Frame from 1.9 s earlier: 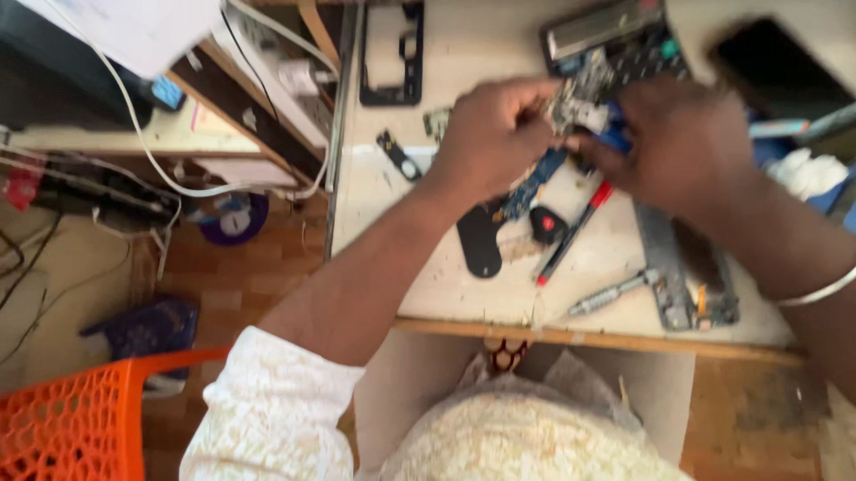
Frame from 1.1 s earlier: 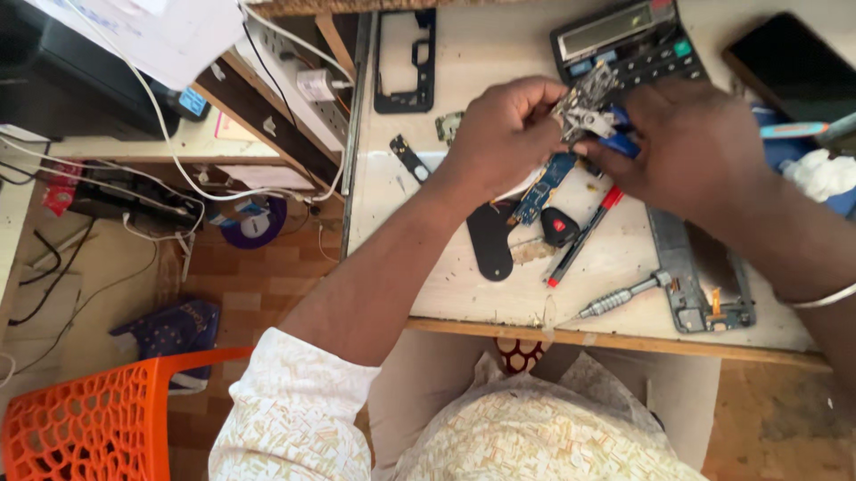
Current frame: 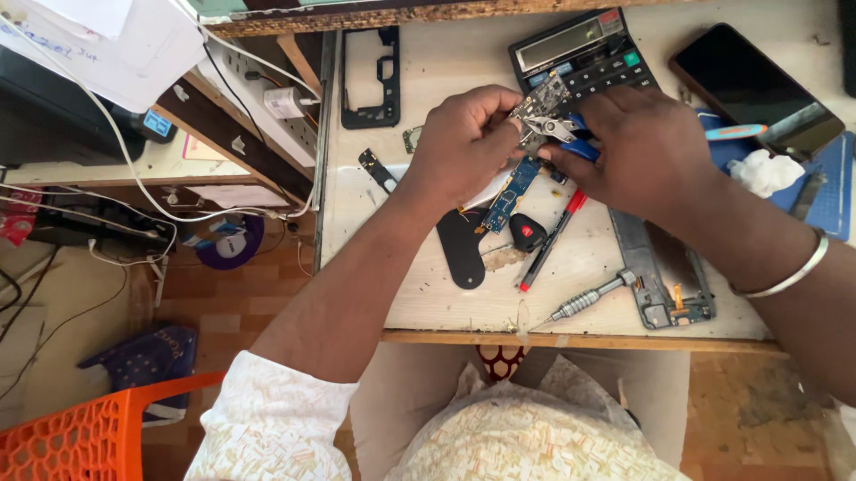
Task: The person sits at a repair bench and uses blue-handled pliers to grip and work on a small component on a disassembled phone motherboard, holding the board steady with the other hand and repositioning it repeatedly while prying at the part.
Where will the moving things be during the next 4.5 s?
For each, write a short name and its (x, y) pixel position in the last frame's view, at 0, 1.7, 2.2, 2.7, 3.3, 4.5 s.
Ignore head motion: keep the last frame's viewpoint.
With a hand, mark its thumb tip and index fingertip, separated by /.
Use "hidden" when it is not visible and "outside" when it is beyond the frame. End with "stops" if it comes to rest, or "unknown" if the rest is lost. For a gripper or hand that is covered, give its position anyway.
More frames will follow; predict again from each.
phone motherboard with metal shields: (540, 107) (530, 92) (530, 82) (521, 76) (529, 95) (533, 105)
left hand: (517, 121)/(527, 111) (500, 107)/(506, 99) (508, 102)/(511, 87) (494, 96)/(495, 79) (512, 116)/(520, 111) (516, 117)/(519, 108)

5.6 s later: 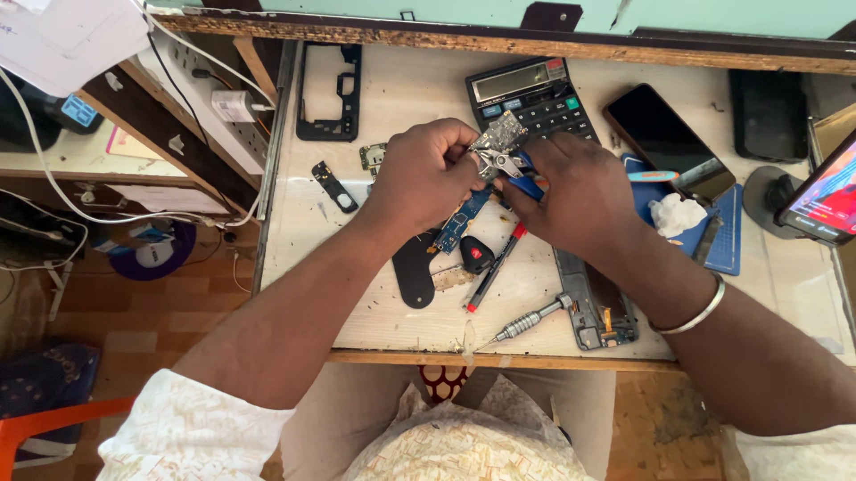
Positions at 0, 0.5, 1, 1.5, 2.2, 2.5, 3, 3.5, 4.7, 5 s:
phone motherboard with metal shields: (498, 139) (498, 132) (508, 138) (499, 139) (498, 135) (498, 144) (491, 135) (490, 133) (476, 148) (493, 163)
blue-handled pliers: (519, 174) (520, 171) (526, 174) (524, 174) (523, 172) (528, 175) (521, 174) (525, 175) (512, 194) (508, 199)
left hand: (477, 158)/(481, 154) (478, 151)/(487, 150) (488, 147)/(491, 154) (482, 140)/(493, 147) (480, 141)/(493, 140) (493, 142)/(495, 142) (486, 136)/(481, 141) (484, 138)/(482, 143) (506, 135)/(501, 158) (487, 126)/(490, 173)
right hand: (503, 189)/(523, 154) (504, 189)/(521, 159) (510, 189)/(532, 158) (512, 189)/(527, 153) (515, 192)/(529, 155) (528, 186)/(525, 146) (502, 186)/(521, 153) (500, 198)/(520, 171) (493, 207)/(510, 172) (481, 220)/(499, 183)

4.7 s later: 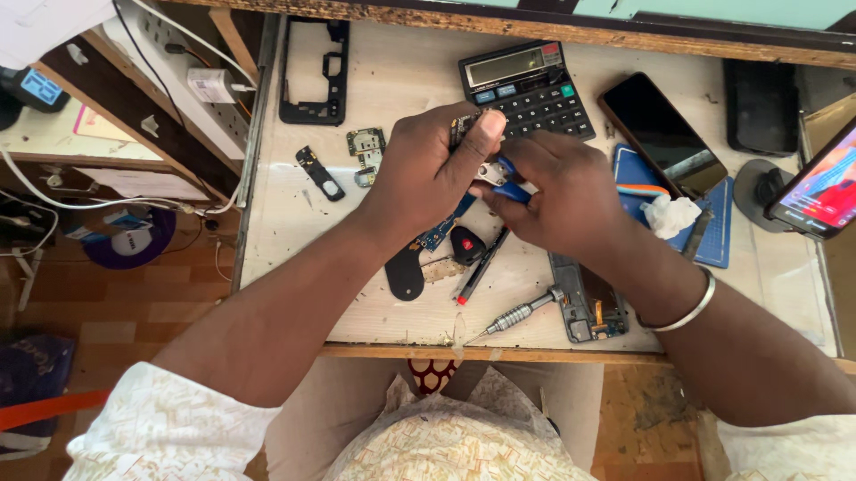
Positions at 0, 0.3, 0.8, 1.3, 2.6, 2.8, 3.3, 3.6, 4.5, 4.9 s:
phone motherboard with metal shields: (465, 132) (483, 149) (488, 151) (471, 151) (500, 110) (501, 110) (505, 106) (508, 109) (513, 108) (506, 110)
blue-handled pliers: (503, 182) (498, 188) (500, 191) (496, 191) (522, 159) stops
left hand: (497, 119)/(492, 144) (478, 108)/(480, 159) (481, 110)/(484, 166) (458, 96)/(481, 162) (482, 138)/(492, 147) (480, 139)/(489, 151) (477, 126)/(491, 122) (479, 128)/(493, 128) (484, 126)/(494, 130) (483, 126)/(483, 134)
right hand: (483, 195)/(501, 158) (471, 209)/(489, 170) (472, 215)/(489, 177) (466, 214)/(480, 173) (492, 188)/(495, 167) (495, 189)/(494, 167) (493, 176)/(516, 145) (504, 170)/(524, 133) (505, 183)/(503, 173) (501, 173)/(517, 133)

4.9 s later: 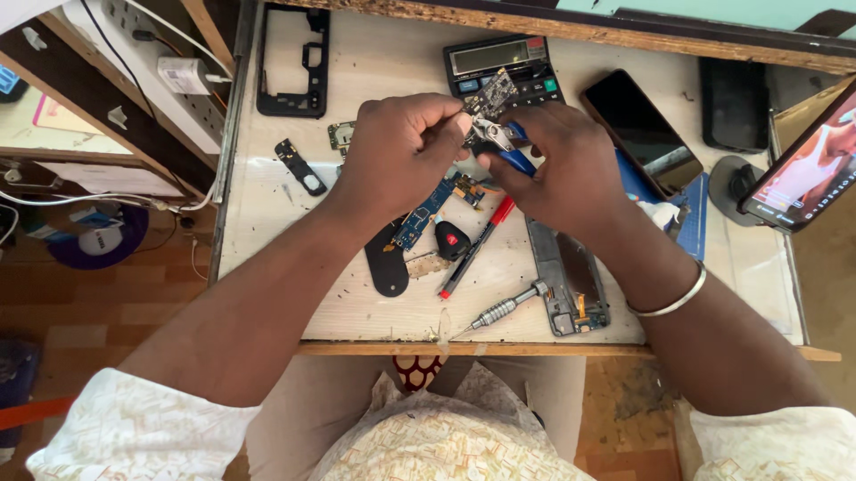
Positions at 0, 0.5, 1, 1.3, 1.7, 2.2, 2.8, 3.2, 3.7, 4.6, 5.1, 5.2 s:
phone motherboard with metal shields: (490, 102) (481, 100) (485, 101) (482, 97) (485, 99) (487, 105) (488, 108) (455, 84) (449, 81) (453, 93) stops
blue-handled pliers: (510, 147) (516, 150) (514, 148) (504, 145) (498, 146) (497, 151) (498, 151) (487, 176) (457, 201) stops
smartphone with lit screen on a round stand: (802, 168) (802, 168) (802, 168) (802, 168) (802, 168) (802, 168) (802, 168) (802, 168) (821, 156) (814, 315) (814, 305) (805, 340)
narrow blue circuit board: (424, 214) (424, 214) (424, 214) (424, 214) (424, 214) (424, 214) (424, 214) (404, 221) (385, 235) stops
left hand: (467, 117)/(467, 126) (461, 115)/(466, 122) (465, 124)/(467, 135) (463, 120)/(462, 127) (461, 125)/(461, 134) (462, 130)/(468, 132) (463, 127)/(469, 131) (434, 101)/(440, 109) (425, 99)/(429, 107) (430, 108)/(430, 114) (426, 101)/(429, 103) (430, 104)/(431, 104)
right hand: (485, 165)/(501, 125) (488, 168)/(507, 130) (490, 163)/(513, 122) (486, 158)/(510, 122) (482, 159)/(506, 119) (485, 162)/(508, 135) (484, 172)/(505, 135) (471, 179)/(514, 119) (751, 176)/(836, 186) (728, 336)/(823, 351) (731, 297)/(846, 305) (719, 275)/outside

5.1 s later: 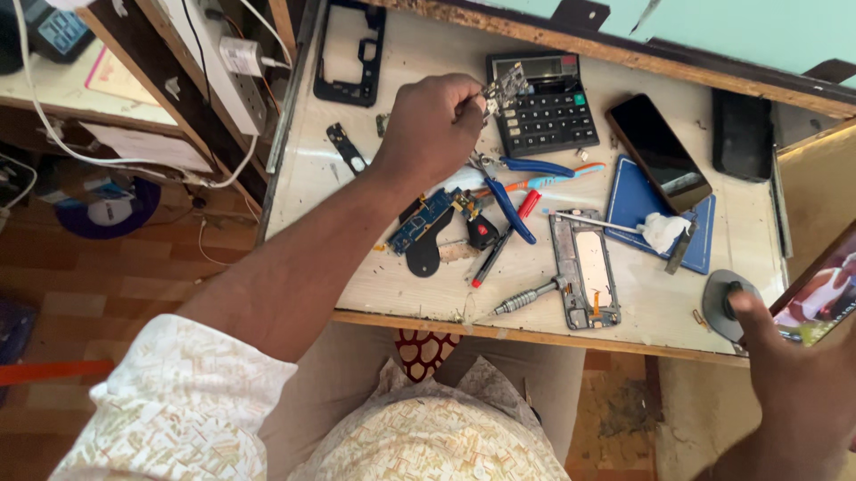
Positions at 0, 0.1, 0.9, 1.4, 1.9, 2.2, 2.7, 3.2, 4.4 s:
phone motherboard with metal shields: (504, 88) (505, 92) (508, 91) (511, 99) (494, 82) (475, 63) (495, 79) (503, 88) (504, 92)
blue-handled pliers: (510, 183) (510, 183) (510, 183) (510, 183) (506, 175) (535, 131) (528, 124) (530, 130) (526, 136)
left hand: (481, 101)/(481, 104) (484, 104)/(484, 105) (489, 105)/(490, 99) (493, 116)/(497, 113) (480, 100)/(481, 100) (465, 82)/(467, 87) (481, 96)/(488, 99) (488, 104)/(495, 106) (490, 106)/(493, 103)
right hand: (729, 306)/(829, 320) (723, 281)/outside (483, 163)/(521, 124) (491, 152)/(532, 122) (511, 237)/(513, 141) (534, 169)/(539, 115) (511, 149)/(541, 98) (507, 148)/(527, 104) (500, 151)/(522, 112)

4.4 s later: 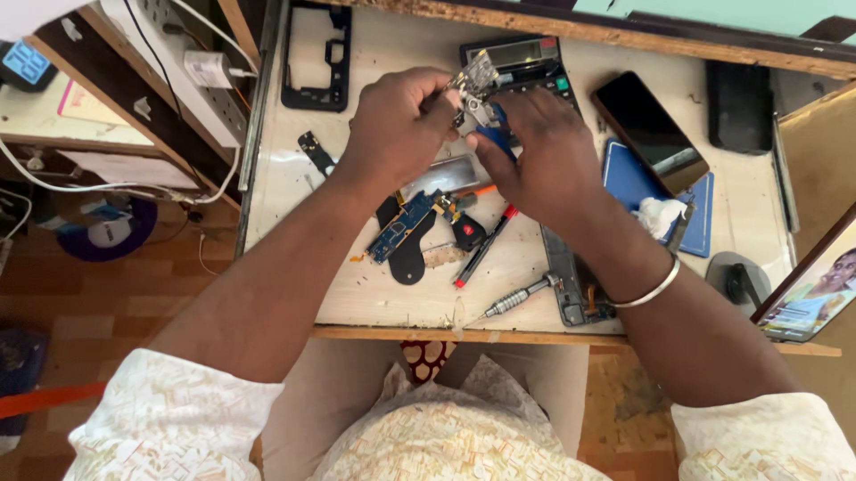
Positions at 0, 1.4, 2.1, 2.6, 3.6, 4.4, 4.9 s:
phone motherboard with metal shields: (472, 80) (464, 85) (452, 81) (455, 84) (459, 83) (464, 104) (458, 100)
left hand: (457, 97)/(462, 93) (453, 90)/(443, 88) (448, 76)/(442, 63) (450, 78)/(447, 60) (449, 77)/(458, 53) (456, 82)/(461, 61) (450, 80)/(451, 65)
right hand: (473, 143)/(492, 99) (480, 138)/(504, 90) (474, 133)/(495, 92) (473, 136)/(495, 106) (472, 136)/(496, 104) (510, 146)/(519, 123) (504, 141)/(510, 104)

